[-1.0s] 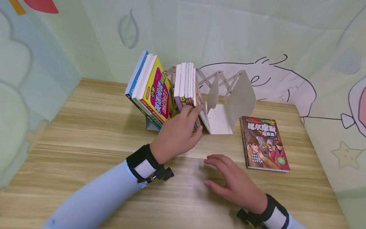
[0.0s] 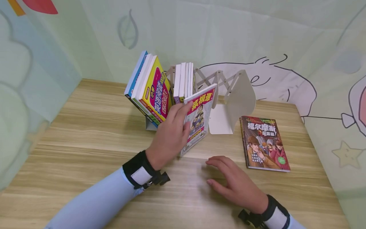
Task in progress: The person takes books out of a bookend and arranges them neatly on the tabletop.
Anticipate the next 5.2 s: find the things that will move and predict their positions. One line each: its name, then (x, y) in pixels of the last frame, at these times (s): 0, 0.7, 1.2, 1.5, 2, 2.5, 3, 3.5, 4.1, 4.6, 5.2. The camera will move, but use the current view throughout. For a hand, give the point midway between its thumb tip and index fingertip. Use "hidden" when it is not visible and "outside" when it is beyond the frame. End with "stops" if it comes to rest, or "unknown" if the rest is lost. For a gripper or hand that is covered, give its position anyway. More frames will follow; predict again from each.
white book with magenta title banner: (198, 119) (197, 135) (204, 158) (204, 160) (232, 147) (262, 142) (274, 142) (266, 144) stops
left hand: (185, 113) (178, 131) (181, 150) (179, 152) (176, 155) (177, 160) (177, 161) (177, 164) (178, 169) (178, 169) (177, 164)
right hand: (199, 171) (209, 158) (213, 154) (216, 159) (241, 148) (271, 144) (282, 143) (277, 141) (266, 143) (266, 144) (235, 148)

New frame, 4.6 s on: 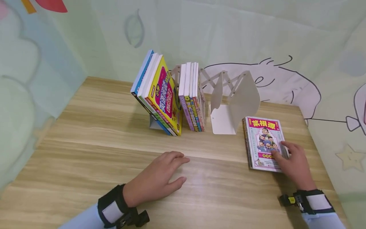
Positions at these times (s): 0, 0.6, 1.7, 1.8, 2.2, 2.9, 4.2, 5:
beige book with dark blue title banner: (199, 99) (199, 99) (199, 99) (199, 99) (199, 99) (203, 95) (206, 121) (216, 130)
left hand: (181, 168) (180, 163) (185, 155) (187, 148) (195, 115) (200, 118) (192, 115) (190, 132)
right hand: (269, 145) (238, 148) (200, 166) (200, 167) (200, 169) (202, 171) (204, 170) (215, 155)

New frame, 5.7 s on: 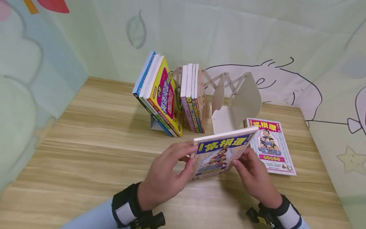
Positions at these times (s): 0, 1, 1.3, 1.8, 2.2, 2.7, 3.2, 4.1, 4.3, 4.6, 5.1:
beige book with dark blue title banner: (220, 156) (270, 140) (285, 140) (275, 143) (271, 144) (268, 144) (271, 145) stops
left hand: (189, 153) (167, 155) (166, 153) (165, 153) (165, 152) (166, 153) (168, 153) (177, 154) (181, 152) (191, 137) (200, 114)
right hand: (226, 154) (279, 146) (296, 146) (287, 145) (282, 144) (273, 146) (258, 147) (204, 161) (203, 162) (205, 163) (206, 164)

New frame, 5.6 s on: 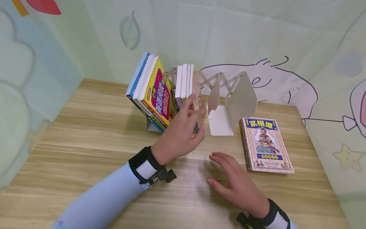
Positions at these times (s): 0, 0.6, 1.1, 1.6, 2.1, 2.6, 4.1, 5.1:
pink Journey to the West book: (196, 94) (199, 102) (200, 102) (200, 109) (199, 129) (199, 146) (250, 152) (276, 144)
left hand: (197, 119) (195, 126) (193, 121) (192, 122) (180, 125) (175, 141) (177, 162) (177, 163)
right hand: (202, 167) (201, 169) (200, 170) (202, 171) (204, 167) (212, 155) (257, 151) (287, 143)

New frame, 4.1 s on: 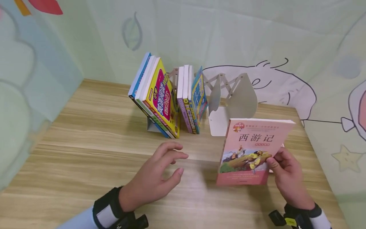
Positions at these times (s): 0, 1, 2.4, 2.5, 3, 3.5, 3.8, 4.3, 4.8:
pink Journey to the West book: (252, 152) (276, 145) (264, 145) (265, 145) (268, 145) stops
left hand: (179, 163) (179, 164) (180, 166) (180, 166) (179, 164) (180, 163) (182, 161) (191, 129) (192, 113)
right hand: (257, 151) (287, 144) (272, 144) (272, 144) (242, 147) (211, 161) (207, 164) (207, 166) (208, 167)

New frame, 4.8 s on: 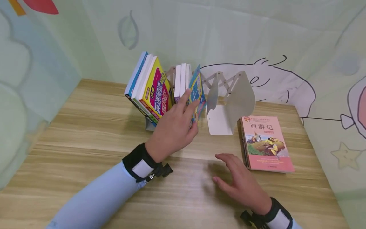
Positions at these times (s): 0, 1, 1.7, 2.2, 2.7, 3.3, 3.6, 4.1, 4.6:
blue book with yellow title panel: (196, 93) (196, 101) (197, 112) (197, 129) (214, 159) (212, 162) (212, 163) stops
left hand: (190, 112) (189, 119) (184, 119) (175, 132) (184, 160) (184, 165) (184, 165) (184, 172) (183, 171)
right hand: (206, 166) (206, 167) (207, 167) (209, 165) (215, 157) (217, 159) (218, 160) (223, 160) (223, 159)

